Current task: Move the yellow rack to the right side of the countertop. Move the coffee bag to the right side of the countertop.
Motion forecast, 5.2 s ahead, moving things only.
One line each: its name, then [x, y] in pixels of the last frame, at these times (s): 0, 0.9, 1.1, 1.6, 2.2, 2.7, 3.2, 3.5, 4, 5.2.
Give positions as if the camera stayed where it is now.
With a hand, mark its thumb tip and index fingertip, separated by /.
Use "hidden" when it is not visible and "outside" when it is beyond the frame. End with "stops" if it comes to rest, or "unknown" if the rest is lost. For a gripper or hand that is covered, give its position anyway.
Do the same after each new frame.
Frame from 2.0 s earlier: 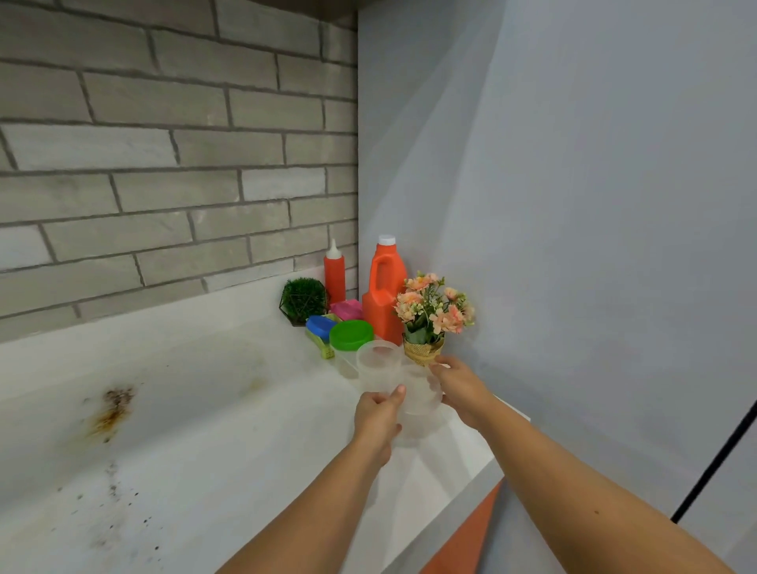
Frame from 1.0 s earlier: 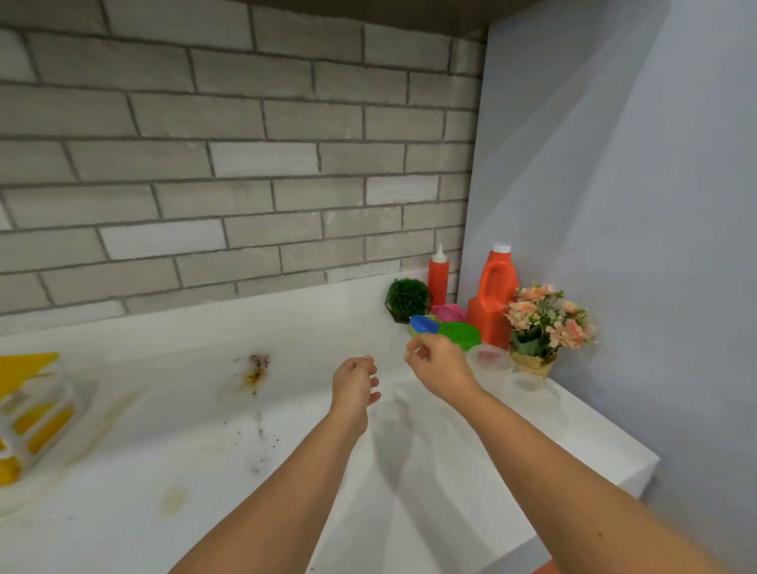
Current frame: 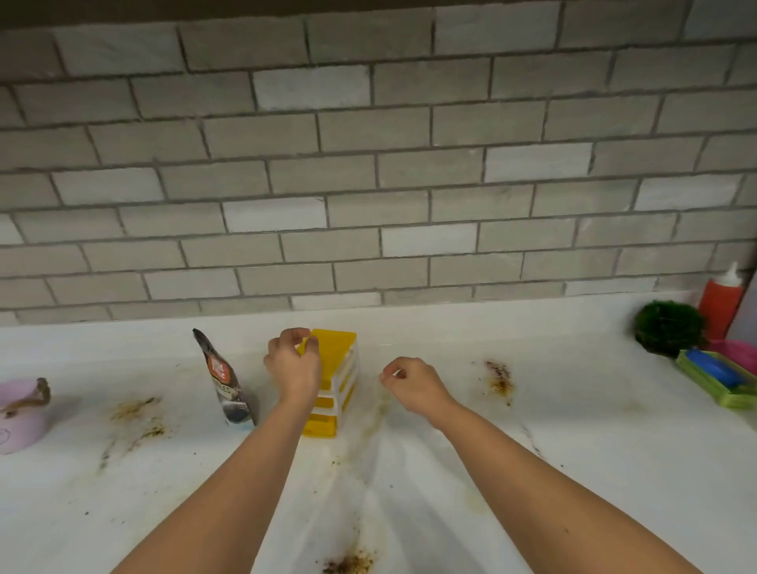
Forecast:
yellow and white rack: [329, 381] [369, 373] [428, 376] outside outside outside outside outside outside outside
left hand: [307, 337]/[308, 333] [340, 342]/[345, 347] [407, 338]/[413, 346] outside outside outside outside outside outside [296, 454]/[305, 457]
right hand: [381, 370]/[382, 372] [378, 357]/[374, 363] [451, 348]/[446, 364] outside outside outside outside outside outside [385, 412]/[381, 411]

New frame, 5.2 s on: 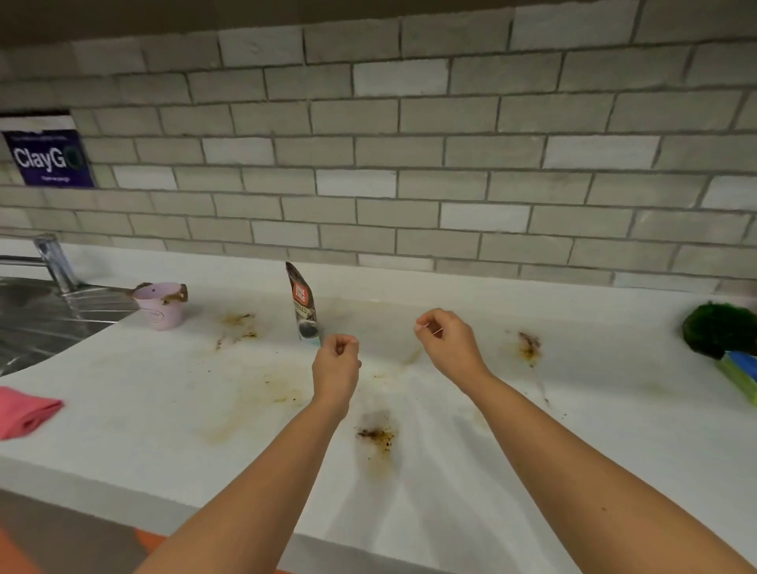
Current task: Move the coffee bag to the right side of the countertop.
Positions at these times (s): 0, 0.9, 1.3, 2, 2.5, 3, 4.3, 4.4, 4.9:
brown coffee bag: [304, 305] [294, 295] [296, 295] [413, 299] [599, 343] outside outside outside outside
left hand: [352, 341]/[358, 342] [282, 285]/[291, 285] [291, 284]/[300, 284] [411, 279]/[422, 280] [587, 311]/[601, 319] [756, 367]/outside outside outside outside
right hand: [418, 324]/[416, 326] [302, 288]/[315, 283] [316, 282]/[316, 295] [438, 280]/[436, 299] [635, 319]/[633, 343] outside outside outside outside

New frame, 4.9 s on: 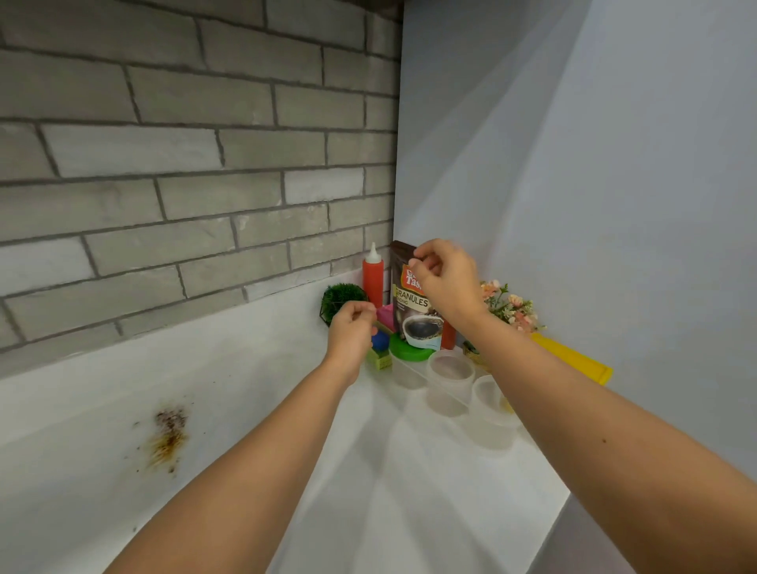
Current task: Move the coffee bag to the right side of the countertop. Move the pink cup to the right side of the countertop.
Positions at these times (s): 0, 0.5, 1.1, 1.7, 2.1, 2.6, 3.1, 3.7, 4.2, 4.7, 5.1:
pink cup with rope handles: hidden hidden hidden hidden hidden hidden hidden outside outside [403, 540] [534, 387]
left hand: [368, 309]/[375, 307] [225, 356]/[237, 373] outside unknown
right hand: [414, 257]/[414, 253] [281, 395]/[291, 393] outside unknown

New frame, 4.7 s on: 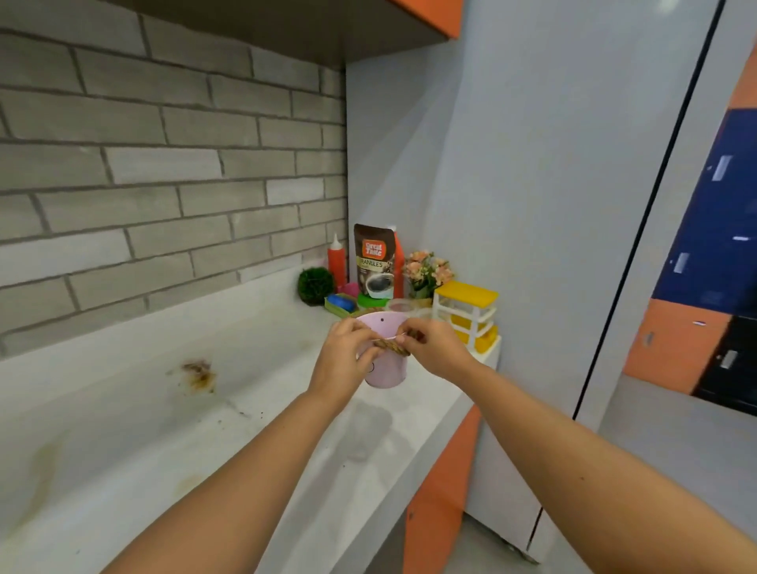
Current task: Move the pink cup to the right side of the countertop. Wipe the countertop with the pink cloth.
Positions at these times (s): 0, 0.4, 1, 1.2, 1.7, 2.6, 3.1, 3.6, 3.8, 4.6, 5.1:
pink cup with rope handles: [383, 348] [443, 285] [479, 268] [480, 271] [479, 270] hidden hidden hidden hidden hidden hidden
left hand: [377, 349]/[381, 337] [432, 293]/[425, 277] [464, 277]/[458, 261] [465, 278]/[460, 262] [456, 272]/[453, 262] [177, 402]/[178, 390] unknown
right hand: [399, 338]/[396, 343] [459, 279]/[458, 283] [490, 261]/[488, 263] [491, 264]/[488, 268] [496, 237]/[493, 238] [209, 370]/[206, 362] outside unknown

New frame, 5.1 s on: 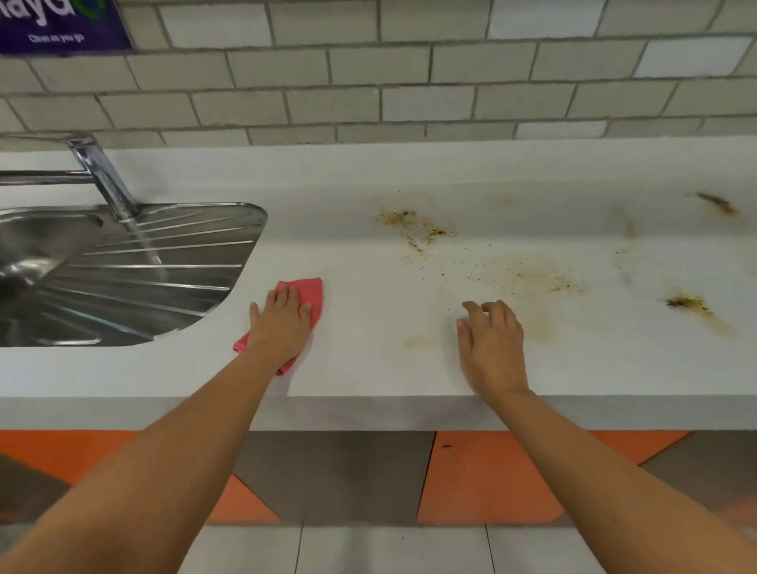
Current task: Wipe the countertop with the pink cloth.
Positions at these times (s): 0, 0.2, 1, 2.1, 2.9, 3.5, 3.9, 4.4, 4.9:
pink cloth: [284, 323] [286, 290] [408, 326] [445, 329] [309, 287] [315, 250] [381, 261] [396, 252] [401, 262]
left hand: [303, 303]/[291, 286] [301, 274]/[290, 260] [438, 323]/[443, 295] [471, 316]/[462, 288] [327, 271]/[327, 254] [332, 239]/[334, 224] [403, 254]/[411, 238] [417, 248]/[423, 232] [422, 257]/[430, 241]
right hand: [466, 319]/[468, 312] [469, 315]/[476, 311] [503, 310]/[513, 301] [538, 311]/[543, 300] [431, 321]/[455, 306] [406, 318]/[446, 299] [405, 316]/[444, 283] [405, 318]/[446, 282] [405, 318]/[455, 282]

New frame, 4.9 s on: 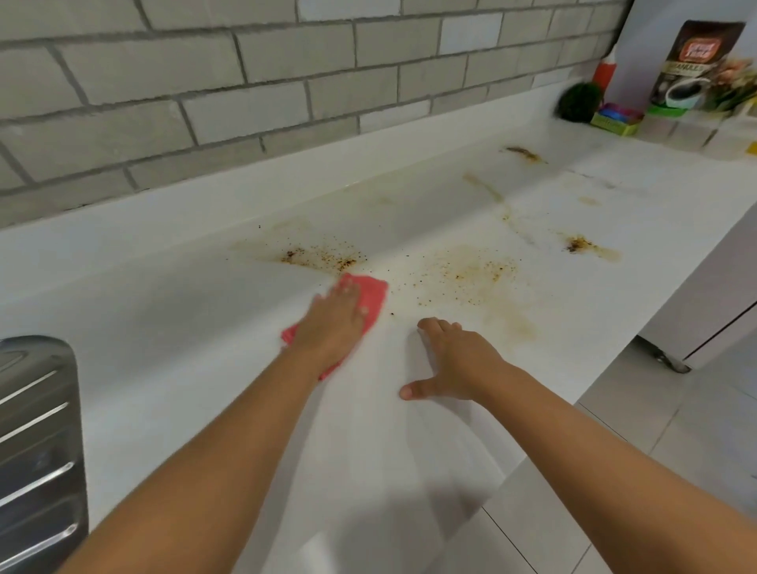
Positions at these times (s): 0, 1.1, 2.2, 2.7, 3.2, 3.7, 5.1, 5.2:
pink cloth: [338, 322] [387, 367] [549, 333] [518, 310] [469, 305] [450, 338] [327, 360] [299, 352]
left hand: [359, 304]/[352, 278] [390, 319]/[385, 299] [306, 328]/[288, 310] [304, 327]/[285, 311] [304, 327]/[284, 314] [305, 324]/[285, 311] [346, 332]/[310, 308] [314, 327]/[284, 302]
right hand: [395, 394]/[415, 318] [426, 332]/[425, 293] [524, 310]/[532, 283] [498, 292]/[506, 267] [449, 291]/[452, 265] [431, 319]/[420, 292] [400, 291]/[406, 272] [401, 314]/[413, 281]

